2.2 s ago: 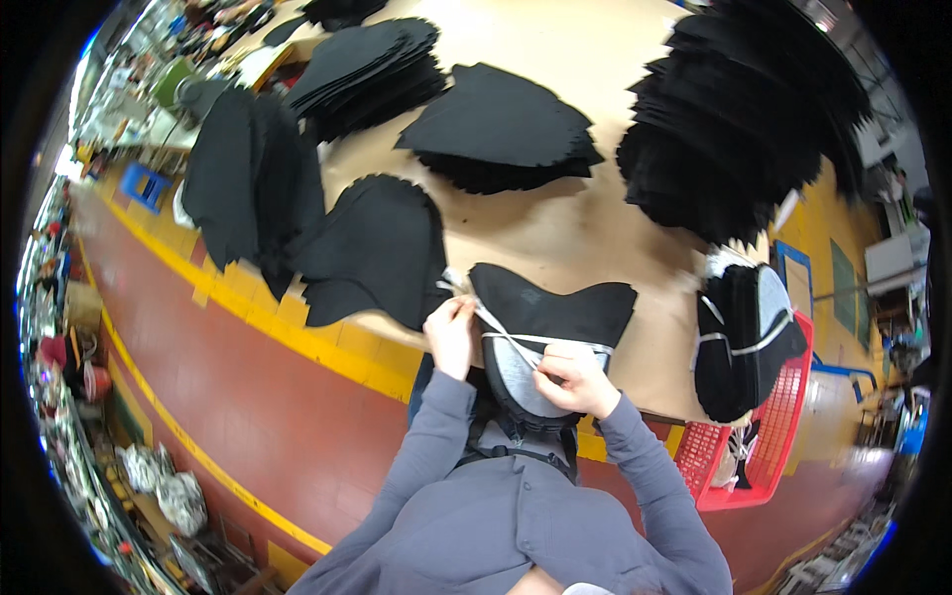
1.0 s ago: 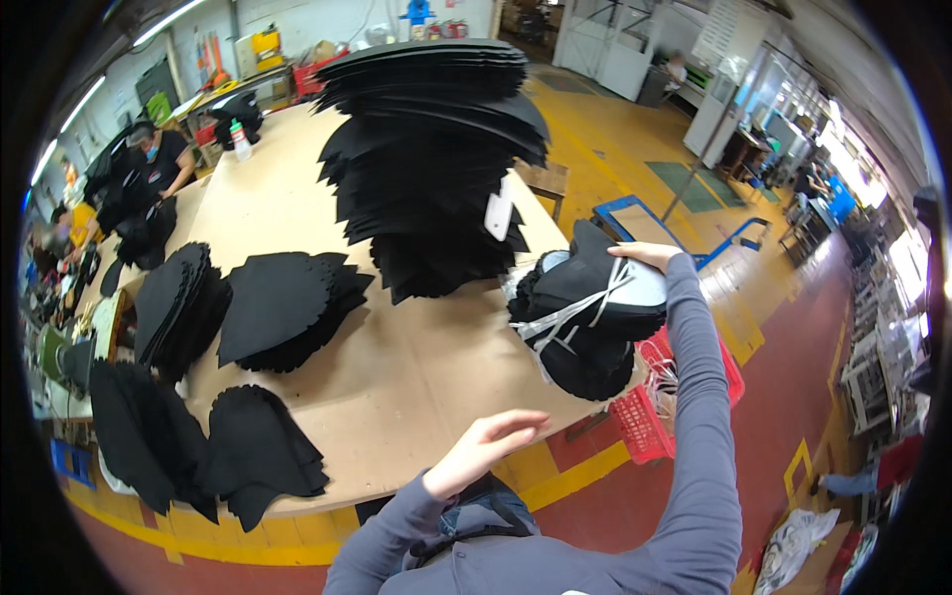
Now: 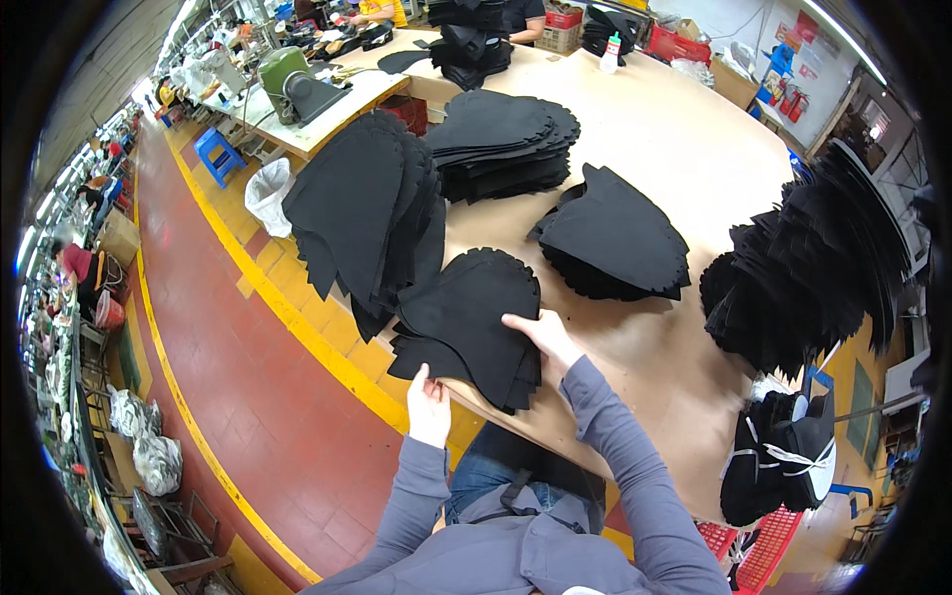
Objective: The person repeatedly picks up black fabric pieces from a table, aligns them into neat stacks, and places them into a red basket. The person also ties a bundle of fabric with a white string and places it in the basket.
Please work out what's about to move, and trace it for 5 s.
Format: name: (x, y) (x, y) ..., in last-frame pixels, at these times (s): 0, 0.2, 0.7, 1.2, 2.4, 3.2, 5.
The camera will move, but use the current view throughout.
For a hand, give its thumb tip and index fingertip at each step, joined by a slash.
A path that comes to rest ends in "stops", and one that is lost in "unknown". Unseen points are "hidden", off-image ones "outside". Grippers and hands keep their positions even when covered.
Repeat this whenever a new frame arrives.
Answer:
stack of black fabric pieces: (470, 324) (465, 326) (507, 348) (629, 367) (586, 400) (665, 392) (727, 417)
stack of black fabric pieces: (614, 231) (614, 231) (614, 231) (614, 231) (614, 231) (619, 227) (551, 401)
left hand: (426, 367)/(426, 367) (434, 364)/(429, 361) (457, 385)/(465, 367) (580, 396)/(550, 305) (507, 407)/(498, 362) (597, 214)/(561, 179) (541, 420)/(489, 337)
right hand: (512, 314)/(517, 321) (495, 339)/(521, 317) (548, 386)/(572, 335) (717, 372)/(697, 339) (632, 435)/(636, 365) (668, 420)/(679, 411) (680, 362)/(631, 324)

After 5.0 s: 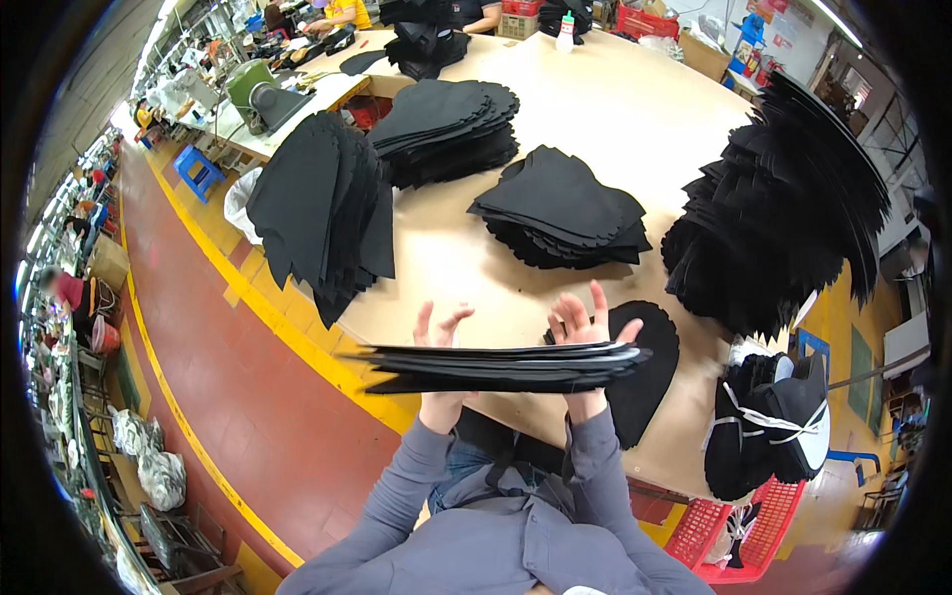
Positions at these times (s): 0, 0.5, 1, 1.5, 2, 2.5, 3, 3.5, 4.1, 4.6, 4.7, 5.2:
stack of black fabric pieces: (640, 364) (640, 364) (640, 364) (640, 364) (640, 364) (640, 364) (640, 364) (640, 364) (667, 364) (642, 368) (648, 360) (631, 362)
stack of black fabric pieces: (503, 367) (507, 329) (511, 301) (500, 319) (470, 350) (465, 341) (489, 396) (505, 401) (627, 350) (611, 355) (605, 354) (549, 403)
left hand: (477, 381)/(429, 304) (475, 357)/(428, 273) (473, 328)/(452, 282) (442, 339)/(419, 286) (492, 378)/(449, 305) (359, 358)/(374, 335) (441, 362)/(452, 351) (461, 367)/(469, 359) (575, 341)/(578, 310) (586, 349)/(578, 326) (570, 352)/(566, 317) (524, 378)/(518, 311)
right hand: (635, 320)/(579, 284) (634, 310)/(601, 289) (649, 307)/(615, 278) (628, 298)/(606, 261) (485, 397)/(516, 314) (519, 365)/(550, 328) (529, 405)/(546, 379) (540, 410)/(557, 392) (639, 404)/(673, 392) (627, 387)/(647, 378) (621, 389)/(650, 372) (576, 401)/(624, 349)

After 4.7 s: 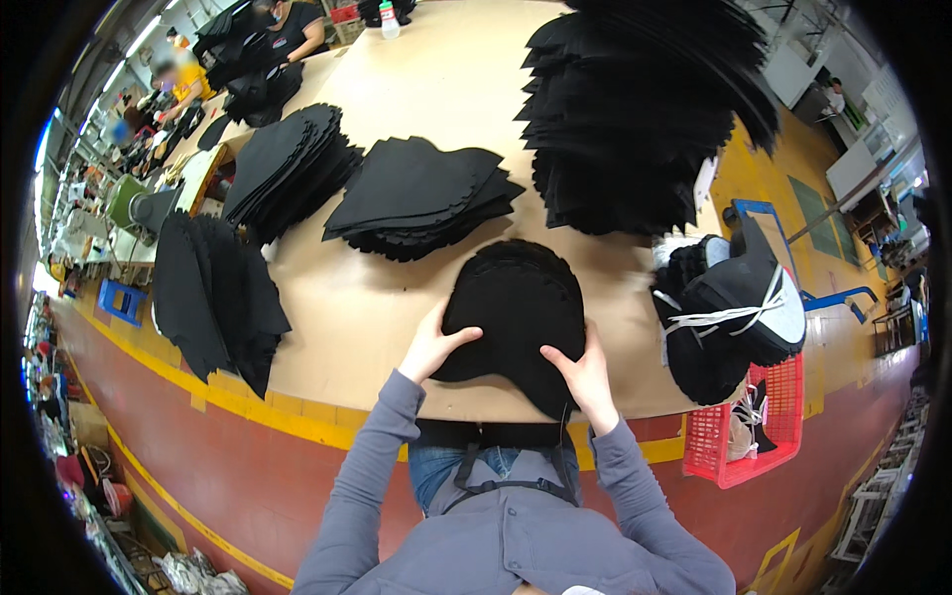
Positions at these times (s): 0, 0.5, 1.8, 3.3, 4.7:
stack of black fabric pieces: (516, 324) (470, 354) (414, 362) (472, 323) (422, 363)
stack of black fabric pieces: (513, 320) (471, 393) (427, 402) (466, 343) (402, 374)
left hand: (478, 332)/(464, 300) (442, 376)/(400, 320) (369, 378)/(349, 316) (457, 361)/(417, 319) (431, 366)/(439, 356)
right hand: (544, 348)/(571, 317) (505, 377)/(529, 307) (599, 291)/(525, 254) (544, 351)/(531, 315) (471, 388)/(466, 355)

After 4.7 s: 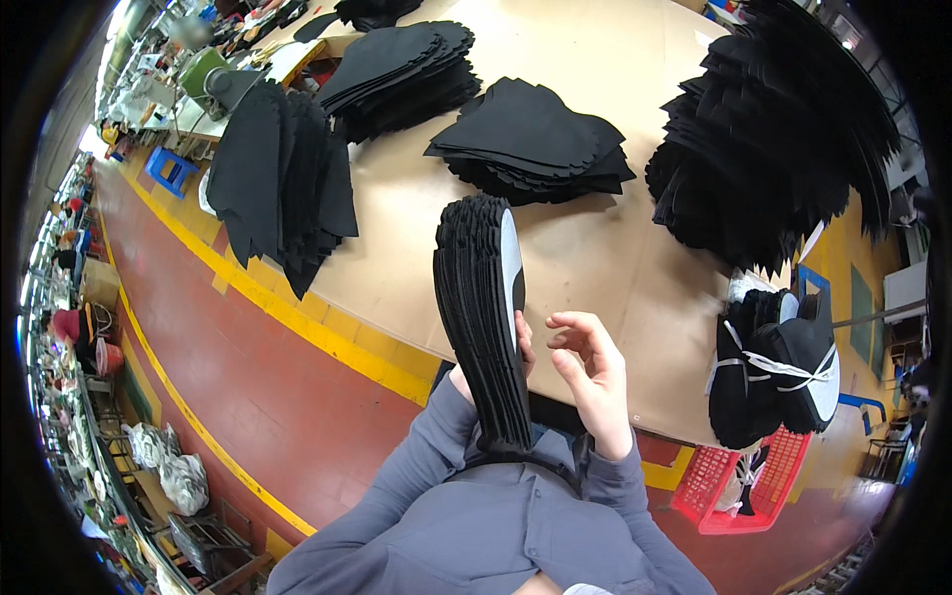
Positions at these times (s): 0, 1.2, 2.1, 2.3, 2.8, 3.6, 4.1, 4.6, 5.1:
stack of black fabric pieces: (491, 312) (481, 296) (488, 297) (493, 295) (495, 301) (490, 303) (498, 312) (523, 317) (530, 323)
stack of black fabric pieces: (464, 317) (452, 295) (462, 297) (468, 296) (469, 300) (466, 304) (474, 313) (489, 317) (493, 323)
few black fabric pieces with grey patch: hidden (853, 68) (816, 23) hidden (859, 105) hidden (841, 62) hidden hidden
left hand: (496, 318)/(509, 310) (495, 316)/(498, 311) (501, 316)/(507, 316) (505, 319)/(510, 317) (514, 321)/(516, 321) (511, 321)/(514, 321) (514, 323)/(520, 324) (533, 341)/(552, 316) (536, 352)/(541, 328)
right hand: (549, 355)/(553, 319) (813, 296)/(829, 295) (853, 63)/(850, 43) unknown

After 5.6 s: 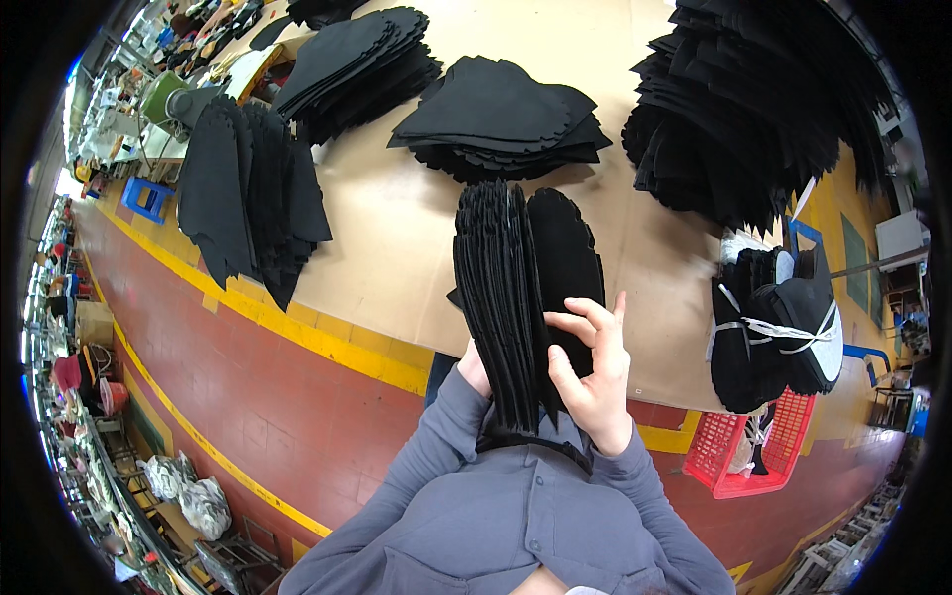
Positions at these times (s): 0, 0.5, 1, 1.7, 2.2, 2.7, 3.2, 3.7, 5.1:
stack of black fabric pieces: (528, 302) (538, 297) (546, 291) (552, 294) (555, 290) stops
stack of black fabric pieces: (485, 309) (488, 308) (496, 304) (501, 307) (503, 307) (506, 305) stops
left hand: (525, 347)/(533, 323) (521, 311)/(537, 303) (514, 288)/(543, 289) (514, 290)/(549, 287) (507, 281)/(553, 276) (506, 282)/(550, 277) (509, 282)/(553, 279) (511, 282)/(552, 278) (510, 278)/(555, 271)
right hand: (556, 349)/(570, 301) (569, 340)/(566, 305) (568, 344)/(569, 312) (550, 342)/(554, 317) (563, 336)/(553, 318) (551, 344)/(549, 329) stops

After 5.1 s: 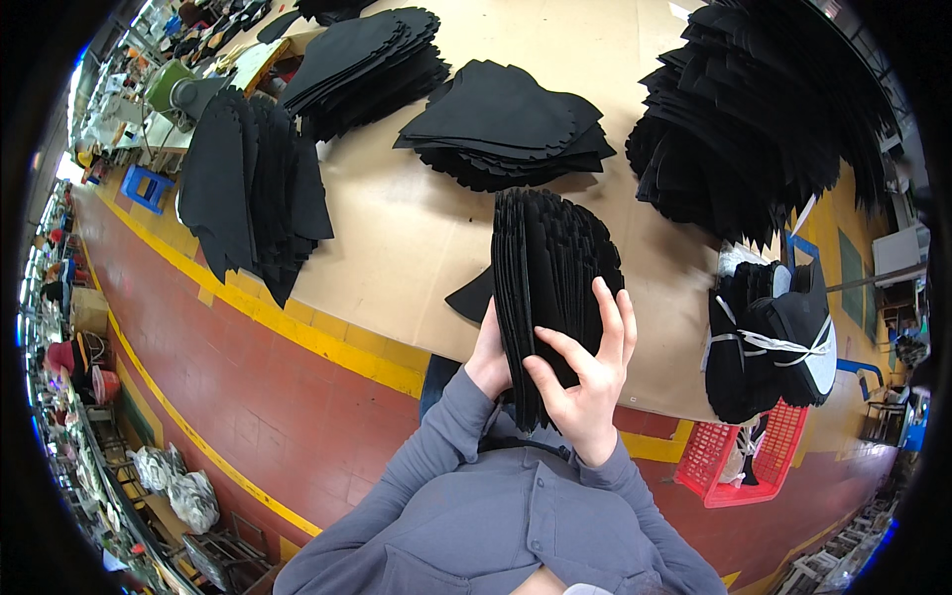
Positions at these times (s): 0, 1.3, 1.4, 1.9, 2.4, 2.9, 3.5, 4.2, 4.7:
stack of black fabric pieces: (559, 295) (559, 298) (559, 294) (554, 293) (639, 278) (592, 291) stops
stack of black fabric pieces: (512, 309) (510, 314) (511, 310) (516, 307) (511, 300) (475, 302) (451, 302) (293, 338) (336, 332)
thin bunch of black fabric pieces: hidden hidden hidden hidden hidden hidden (457, 304) (194, 243) (189, 210)
left hand: (510, 283)/(555, 277) (509, 290)/(555, 283) (509, 286)/(555, 280) (493, 289)/(554, 286) (468, 293)/(513, 295) (449, 287)/(479, 294) (427, 292)/(470, 297) (286, 344)/(300, 336) (320, 331)/(331, 324)
right hand: (550, 351)/(546, 335) (539, 358)/(540, 343) (541, 351)/(542, 338) (548, 349)/(586, 322) (658, 337)/(721, 306) (500, 356)/(513, 305) (473, 353)/(476, 293) (305, 213)/(294, 169) (331, 382)/(308, 308)

